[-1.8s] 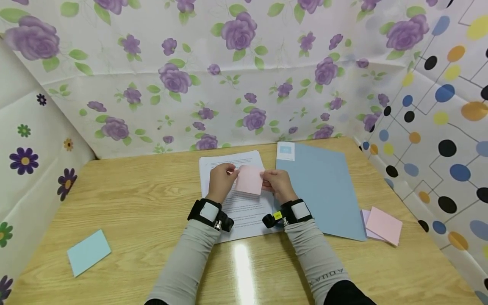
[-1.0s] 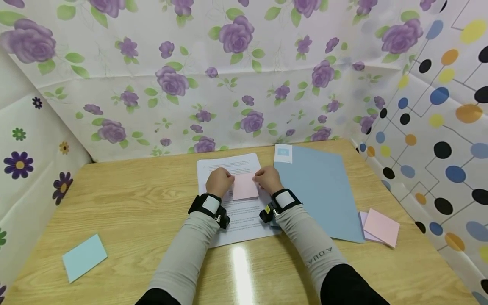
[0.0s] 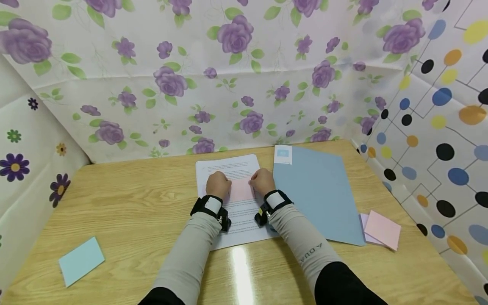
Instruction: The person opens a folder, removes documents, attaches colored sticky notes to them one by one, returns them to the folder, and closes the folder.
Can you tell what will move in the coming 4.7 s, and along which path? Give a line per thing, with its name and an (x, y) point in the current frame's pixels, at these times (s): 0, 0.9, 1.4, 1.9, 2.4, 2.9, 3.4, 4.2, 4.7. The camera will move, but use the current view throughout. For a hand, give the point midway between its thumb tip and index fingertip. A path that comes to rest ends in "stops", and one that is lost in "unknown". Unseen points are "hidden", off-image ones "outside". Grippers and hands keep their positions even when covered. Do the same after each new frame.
left hand: (224, 183) (224, 181) (240, 181) (234, 184) (233, 187) (224, 187) (220, 185) (242, 204) (246, 232)
right hand: (248, 181) (248, 176) (231, 185) (231, 186) (250, 183) (248, 183) (250, 185) (254, 177) (259, 183)

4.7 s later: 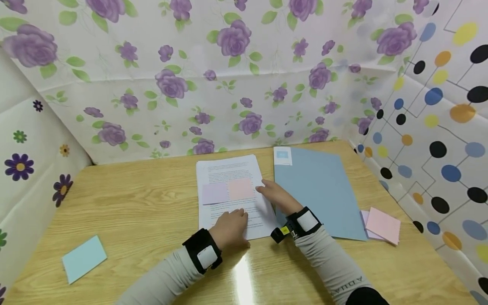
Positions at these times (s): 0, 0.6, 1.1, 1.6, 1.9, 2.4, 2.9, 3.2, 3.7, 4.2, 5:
stapled white printed document: (234, 198) (234, 198) (233, 196) (226, 187) (200, 176) (164, 175) (163, 181) (164, 183) (168, 186) (165, 188) (165, 187)
left hand: (245, 230) (242, 233) (235, 228) (218, 201) (189, 191) (144, 194) (135, 204) (133, 204) (139, 208) (135, 212) (113, 207)
right hand: (258, 182) (258, 184) (267, 178) stops

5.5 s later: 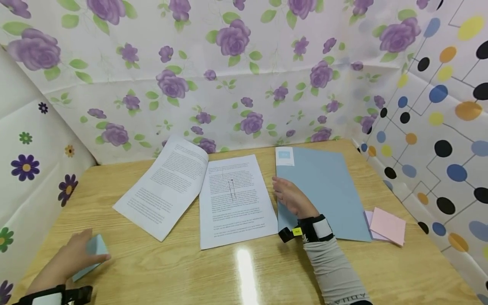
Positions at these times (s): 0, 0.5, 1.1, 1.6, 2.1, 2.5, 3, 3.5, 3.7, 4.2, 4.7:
light blue sticky note pad: (94, 253) (94, 254) (97, 256) (102, 266) (92, 244) (112, 220) (181, 192) (221, 188) (233, 191) (244, 192) (246, 192)
left hand: (105, 241) (99, 257) (100, 257) (97, 254) (83, 240) (101, 214) (169, 187) (211, 183) (224, 186) (239, 192) (242, 196)

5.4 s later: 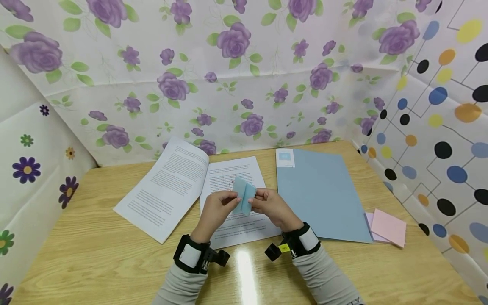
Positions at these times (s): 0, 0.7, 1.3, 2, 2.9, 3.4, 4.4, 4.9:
light blue sticky note pad: (247, 197) (248, 198) (249, 198) (249, 196) (267, 182) (284, 180) (357, 197) (382, 210)
single light blue sticky note: hidden (231, 191) (227, 194) (224, 191) (203, 183) stops
left hand: (238, 197) (223, 190) (216, 191) (210, 188) (194, 184) stops
right hand: (245, 195) (253, 198) (259, 198) (260, 196) (277, 188) (296, 186) (364, 203) (390, 217)

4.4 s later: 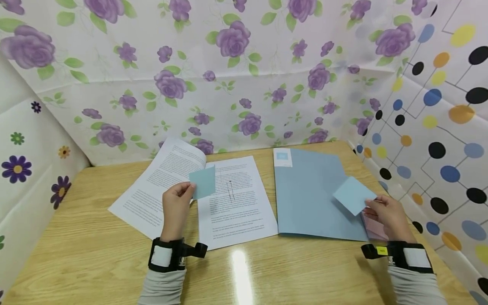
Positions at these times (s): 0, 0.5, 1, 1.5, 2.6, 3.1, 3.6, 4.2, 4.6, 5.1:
light blue sticky note pad: (355, 196) (379, 209) (384, 218) stops
single light blue sticky note: (203, 182) (202, 182) (203, 184) (203, 183) (211, 185) (229, 189) (241, 198) (247, 203) (247, 209) (246, 208)
left hand: (193, 184) (192, 184) (193, 185) (194, 184) (201, 186) (219, 190) (231, 197) (238, 205) (238, 200) (232, 202)
right hand: (361, 203) (385, 216) (387, 224) (396, 225) (299, 189) (265, 183) (252, 189) (251, 192) (252, 189) (249, 188)

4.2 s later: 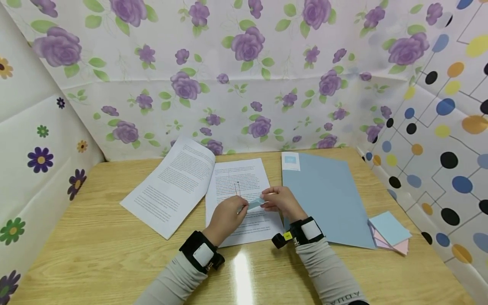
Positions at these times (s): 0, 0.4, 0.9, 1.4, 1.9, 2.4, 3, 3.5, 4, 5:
single light blue sticky note: (255, 204) (254, 209) (253, 208) (242, 203) (236, 198) stops
left hand: (246, 205) (246, 200) (240, 202) (229, 199) (222, 195) (221, 198) (220, 198) (221, 198) (221, 197) (228, 195)
right hand: (258, 193) (260, 191) (257, 189) (249, 192) (243, 193) (244, 195) (244, 195) (246, 194) (243, 195) (235, 195)

